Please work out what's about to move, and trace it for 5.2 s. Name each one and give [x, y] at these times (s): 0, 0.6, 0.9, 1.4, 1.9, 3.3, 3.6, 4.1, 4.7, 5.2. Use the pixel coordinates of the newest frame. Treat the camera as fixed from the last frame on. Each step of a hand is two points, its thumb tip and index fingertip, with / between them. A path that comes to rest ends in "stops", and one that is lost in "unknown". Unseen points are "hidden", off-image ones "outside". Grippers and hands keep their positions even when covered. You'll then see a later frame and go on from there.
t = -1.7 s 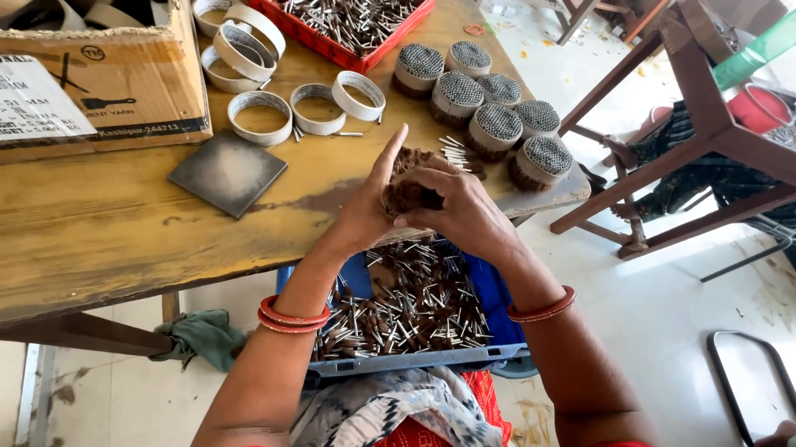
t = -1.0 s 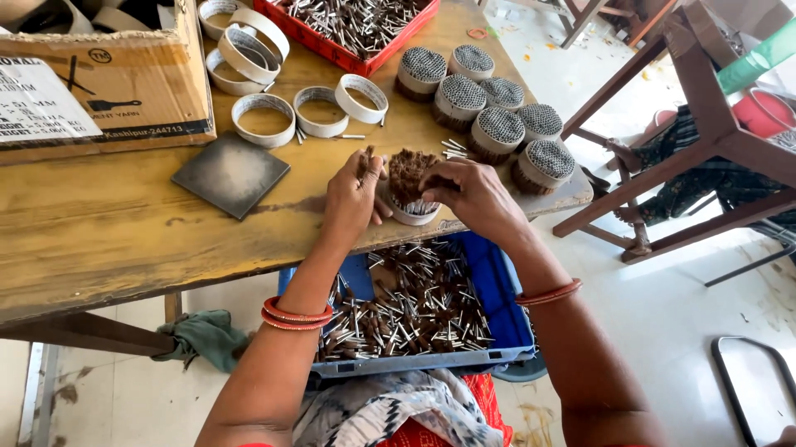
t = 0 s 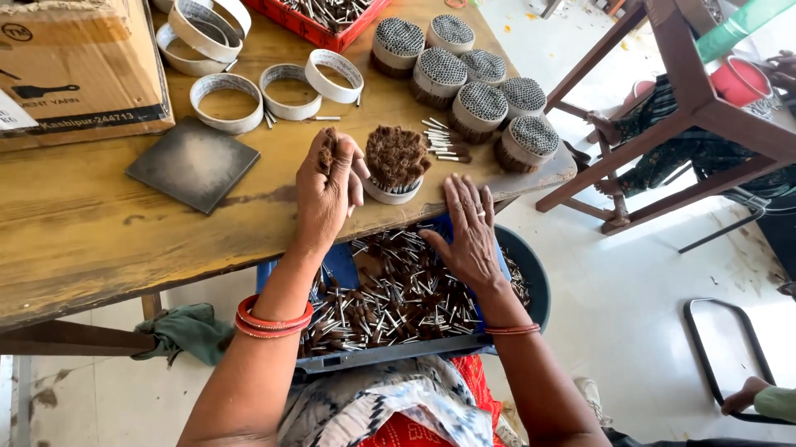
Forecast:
white ring packed with brown bristle tips: [396, 164] [396, 164] [396, 164] [389, 161] [386, 154] [394, 153] [394, 153] [399, 151] [405, 155] [419, 166]
small bunch of metal-ferruled brush tips: [327, 150] [370, 184] [428, 164] hidden hidden hidden hidden hidden hidden hidden
small bunch of metal-ferruled brush tips: [445, 140] [445, 140] [445, 140] [445, 140] [435, 136] [494, 191] [479, 195] hidden hidden hidden
left hand: [346, 141]/[355, 155] [386, 184]/[382, 158] [383, 183]/[371, 142] [405, 200]/[361, 107] [414, 196]/[355, 105] [489, 195]/[485, 174] [467, 186]/[464, 176] [409, 196]/[365, 91] [429, 197]/[378, 96] [416, 210]/[404, 139]
right hand: [427, 226]/[460, 174] [364, 206]/[360, 178] [439, 156]/[430, 144] [405, 185]/[398, 176] [461, 145]/[430, 101] [478, 196]/[473, 187] [478, 192]/[471, 172] [423, 191]/[405, 186] [420, 181]/[404, 174] [454, 163]/[446, 118]

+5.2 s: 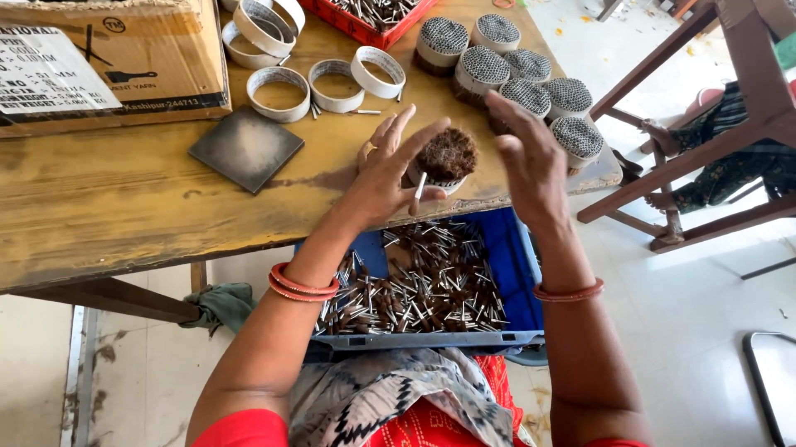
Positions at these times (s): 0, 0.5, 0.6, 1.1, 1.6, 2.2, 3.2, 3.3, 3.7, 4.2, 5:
left hand: [445, 198]/[439, 127] [349, 309]/[352, 306] [368, 295]/[367, 290] [429, 222]/[386, 207] [451, 233]/[441, 230] [458, 268]/[452, 263] [458, 238]/[455, 242] [460, 255]/[453, 240] [460, 232]/[462, 242] [465, 267]/[461, 246] [442, 221]/[448, 223]
right hand: [486, 151]/[481, 107] [477, 315]/[466, 313] [462, 314]/[446, 305] [458, 302]/[452, 292] [450, 301]/[448, 298] [463, 237]/[462, 227] [455, 250]/[453, 244] [468, 246]/[472, 230] [483, 243]/[478, 231] [464, 249]/[459, 239] [440, 280]/[456, 227]

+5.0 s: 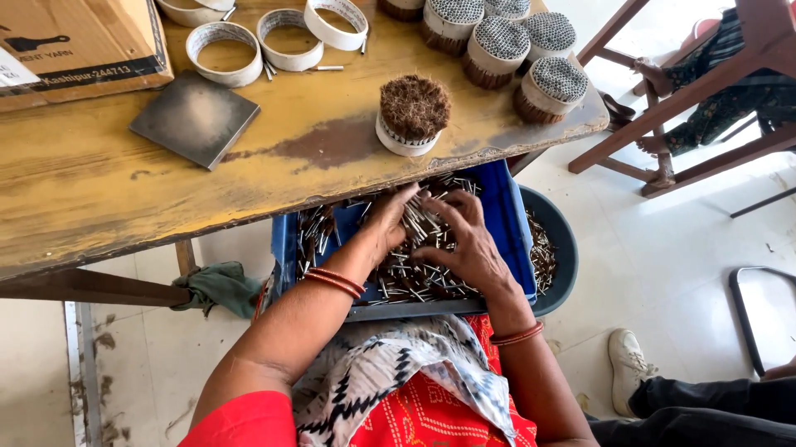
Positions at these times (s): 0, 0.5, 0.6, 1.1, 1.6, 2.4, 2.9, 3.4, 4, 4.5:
handful of metal-ferruled brush tips: [418, 221] [419, 234] [417, 225] [426, 220] [424, 210] [425, 218] [428, 208] [426, 202] [419, 216] [407, 213]
left hand: [421, 190]/[427, 192] [435, 188]/[443, 204] [436, 195]/[440, 202] [442, 241]/[450, 215] [441, 223]/[434, 212] [430, 187]/[437, 199] [435, 224]/[441, 206] [442, 208]/[439, 196] [438, 203]/[440, 198] [418, 191]/[424, 193]
right hand: [416, 253]/[429, 195] [434, 225]/[431, 206] [417, 243]/[420, 224] [407, 251]/[422, 186] [442, 224]/[435, 211] [442, 225]/[436, 209] [441, 214]/[439, 202] [435, 216]/[435, 203] [413, 241]/[432, 197] [406, 256]/[402, 219]

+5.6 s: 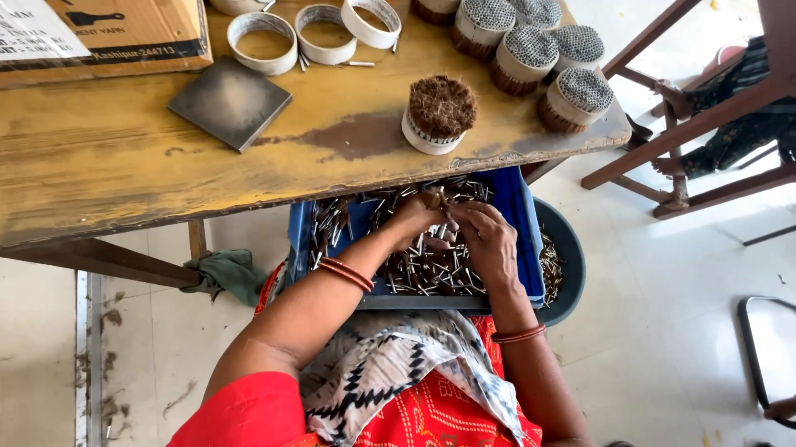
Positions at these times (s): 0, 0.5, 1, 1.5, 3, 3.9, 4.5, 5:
handful of metal-ferruled brush tips: [435, 205] [445, 210] [442, 208] [431, 206] [458, 213] [466, 218] [446, 219] [444, 203]
left hand: [453, 217]/[454, 211] [455, 229]/[457, 211] [453, 230]/[455, 217] [449, 192]/[450, 192] [469, 236]/[468, 192] [469, 239]/[483, 183] [457, 225]/[457, 221] [459, 205]/[465, 204]
right hand: [459, 223]/[453, 210] [453, 216]/[456, 195] [451, 225]/[455, 212] [454, 223]/[448, 202] [466, 207]/[464, 198] [474, 206]/[468, 205] [454, 218]/[461, 201] [467, 221]/[469, 214]

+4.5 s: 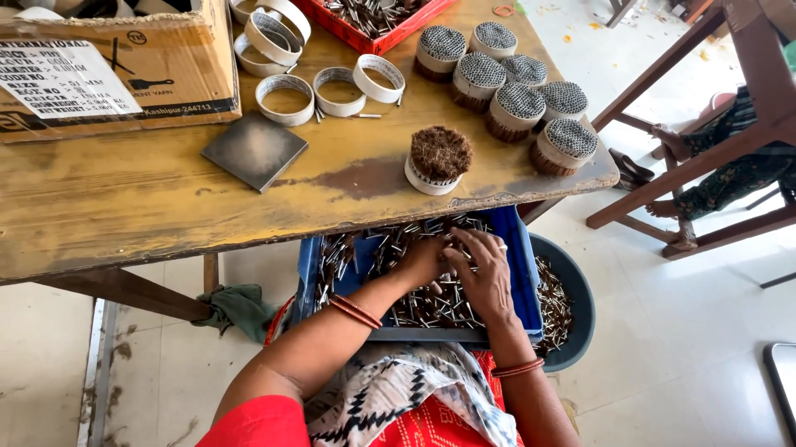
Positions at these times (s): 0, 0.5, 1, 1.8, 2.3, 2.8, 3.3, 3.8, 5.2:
left hand: [459, 256]/[459, 252] [460, 236]/[466, 235] [466, 270]/[471, 257] [459, 269]/[462, 237] [464, 278]/[473, 225] [467, 256]/[468, 238] [461, 270]/[467, 251] [463, 267]/[466, 218] [458, 182]/[430, 84]
right hand: [454, 248]/[459, 232] [466, 251]/[468, 244] [430, 282]/[440, 226] [464, 249]/[466, 243] [465, 245]/[463, 245] [482, 243]/[482, 235] [430, 277]/[437, 228] [454, 257]/[466, 235] [472, 227]/[472, 221]

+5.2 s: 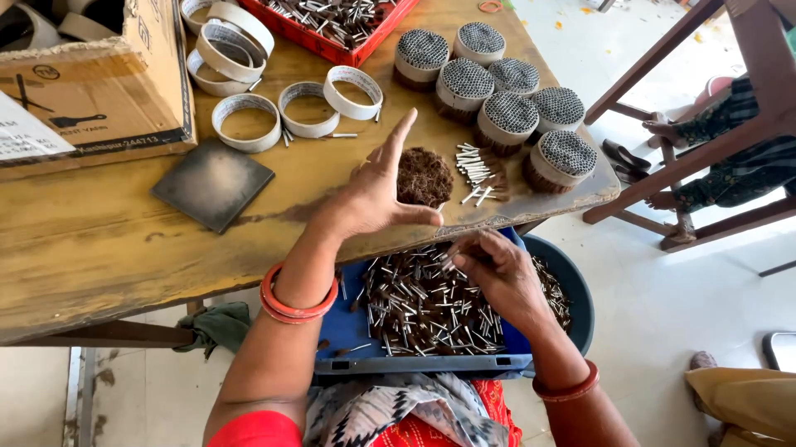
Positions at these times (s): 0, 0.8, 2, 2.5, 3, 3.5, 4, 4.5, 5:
small bunch of metal-ferruled brush tips: [483, 184] [483, 184] [475, 186] [481, 175] [415, 172] [420, 183] [421, 188] [432, 192] [458, 167]
left hand: [439, 217]/[404, 112] [434, 229]/[444, 125] [425, 208]/[409, 107] [422, 180]/[419, 119] [411, 188]/[421, 163] [406, 185]/[413, 171] [410, 189]/[416, 174] [418, 194]/[424, 179] [423, 153]/[439, 142]
right hand: [456, 263]/[457, 256] [444, 213]/[440, 198] [486, 201]/[476, 171] [502, 189]/[502, 178] [429, 186]/[430, 170] [456, 194]/[481, 140] outside [452, 218]/[478, 152] [475, 179]/[472, 161]

